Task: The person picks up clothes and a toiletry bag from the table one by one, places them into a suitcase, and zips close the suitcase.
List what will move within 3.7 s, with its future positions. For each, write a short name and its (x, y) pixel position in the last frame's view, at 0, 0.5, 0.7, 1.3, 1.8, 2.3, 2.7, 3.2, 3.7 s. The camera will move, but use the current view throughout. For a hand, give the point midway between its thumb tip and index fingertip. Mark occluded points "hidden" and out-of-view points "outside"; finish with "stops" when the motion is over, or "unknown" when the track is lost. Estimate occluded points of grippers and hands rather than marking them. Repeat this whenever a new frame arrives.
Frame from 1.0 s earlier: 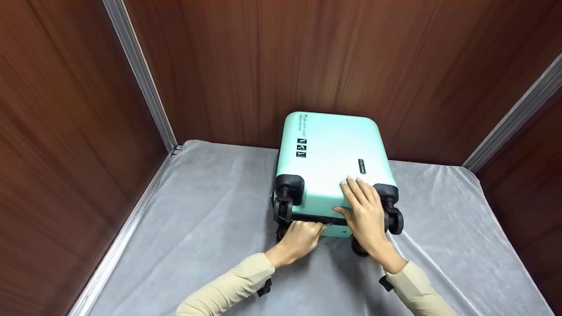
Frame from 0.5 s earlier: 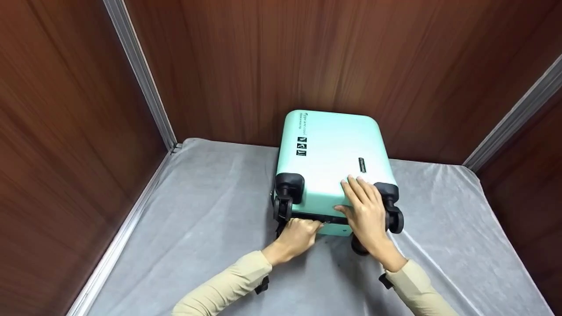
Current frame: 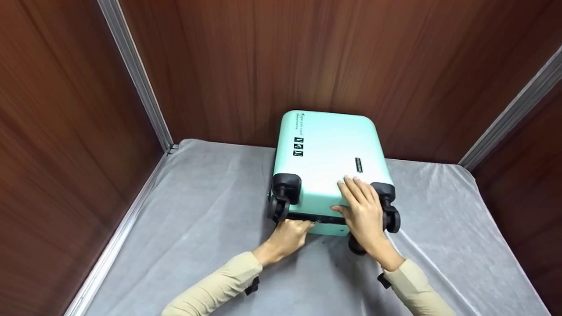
metal suitcase zipper pull: (315, 223) (298, 221) (297, 221) (294, 220) (288, 221) (269, 215) (268, 207) (266, 199) (266, 200)
left hand: (317, 223) (298, 223) (297, 222) (293, 222) (289, 221) (271, 218) (268, 211) (267, 203) (268, 203)

